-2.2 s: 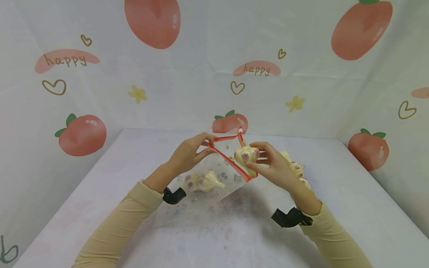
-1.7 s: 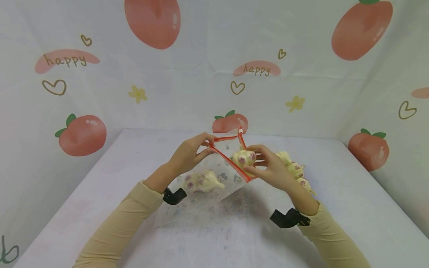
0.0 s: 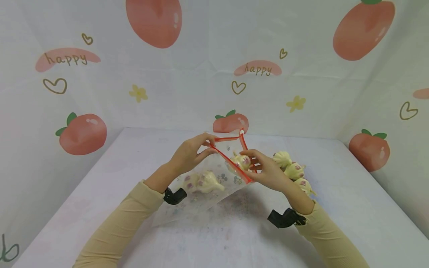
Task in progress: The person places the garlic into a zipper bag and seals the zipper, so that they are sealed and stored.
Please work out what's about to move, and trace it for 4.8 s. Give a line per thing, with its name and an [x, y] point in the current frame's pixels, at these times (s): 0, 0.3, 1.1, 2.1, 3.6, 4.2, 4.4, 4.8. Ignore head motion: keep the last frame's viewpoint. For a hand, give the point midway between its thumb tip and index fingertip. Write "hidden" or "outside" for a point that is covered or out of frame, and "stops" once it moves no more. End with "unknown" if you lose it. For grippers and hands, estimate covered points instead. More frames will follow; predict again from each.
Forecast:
garlic bulb with purple spots: [240, 163] [228, 178] stops
right hand: [240, 164] [240, 164] [250, 164] [276, 159] [302, 182] [302, 188] stops

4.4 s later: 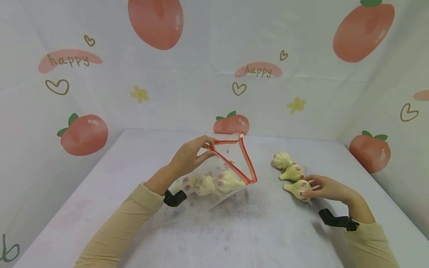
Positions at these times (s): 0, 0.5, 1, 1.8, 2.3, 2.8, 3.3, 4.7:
garlic bulb with purple spots: [300, 190] [301, 190] [301, 187] [298, 180] [294, 175] [290, 170] [287, 165] [271, 160]
right hand: [303, 190] [303, 190] [303, 188] [299, 181] [294, 177] [291, 172] [289, 166] [272, 162]

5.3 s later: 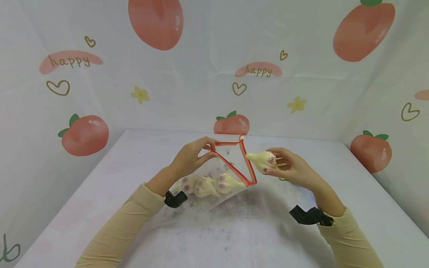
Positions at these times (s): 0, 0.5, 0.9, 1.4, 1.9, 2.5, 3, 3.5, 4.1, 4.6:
garlic bulb with purple spots: [227, 183] [227, 183] [227, 183] [227, 183] [226, 183] [226, 183] [226, 183] [224, 182] [222, 181] [219, 180]
garlic bulb with purple spots: [265, 162] [259, 162] [257, 163] [251, 163] [244, 164] [238, 165] [235, 166] [233, 167] stops
right hand: [265, 163] [260, 163] [257, 164] [252, 163] [245, 166] [239, 167] [237, 167] [235, 166] stops

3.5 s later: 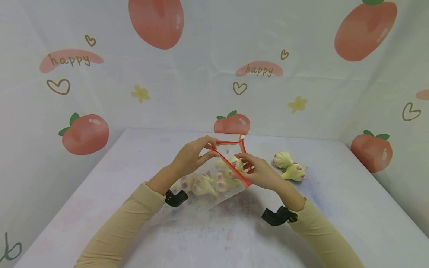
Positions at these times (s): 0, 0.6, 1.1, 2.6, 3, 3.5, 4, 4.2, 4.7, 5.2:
clear zipper bag with red seal: [208, 182] [208, 182] [207, 181] [206, 177] [207, 171] [207, 167] [207, 169] [207, 170] stops
garlic bulb with purple spots: [225, 182] [222, 181] [219, 180] [215, 180] [214, 177] [212, 175] [212, 177] stops
left hand: [214, 154] [216, 154] [216, 153] [208, 147] [205, 140] [200, 135] [201, 136] [202, 137] [204, 139] [206, 140]
right hand: [236, 166] [236, 165] [233, 166] [257, 160] [265, 158] [277, 156] [297, 154] [301, 155] [302, 163] [299, 165]

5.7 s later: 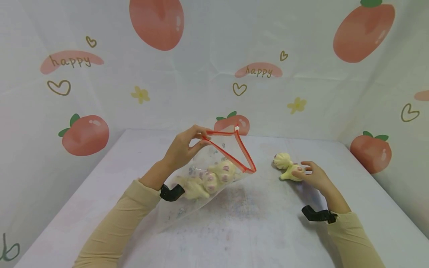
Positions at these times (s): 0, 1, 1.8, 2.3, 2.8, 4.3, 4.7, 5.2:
garlic bulb with purple spots: [295, 173] [299, 169] [299, 160] [296, 156] [292, 154] [277, 149] [273, 149] [266, 151]
right hand: [297, 168] [302, 163] [303, 154] [298, 151] [294, 149] [279, 148] [275, 149] [266, 150]

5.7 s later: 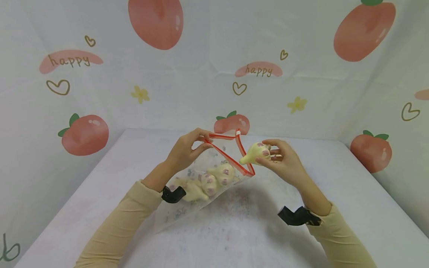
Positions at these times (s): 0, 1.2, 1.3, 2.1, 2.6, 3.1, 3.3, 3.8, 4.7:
garlic bulb with purple spots: [259, 153] [241, 156] [239, 156] [235, 156] [231, 158] [229, 159] [225, 160] [216, 162] [216, 157]
left hand: [207, 146] [210, 144] [210, 143] [211, 143] [213, 143] [214, 144] [214, 144] [214, 143] [209, 137]
right hand: [258, 152] [242, 156] [241, 155] [238, 154] [232, 157] [228, 159] [227, 159] [229, 160] [263, 152]

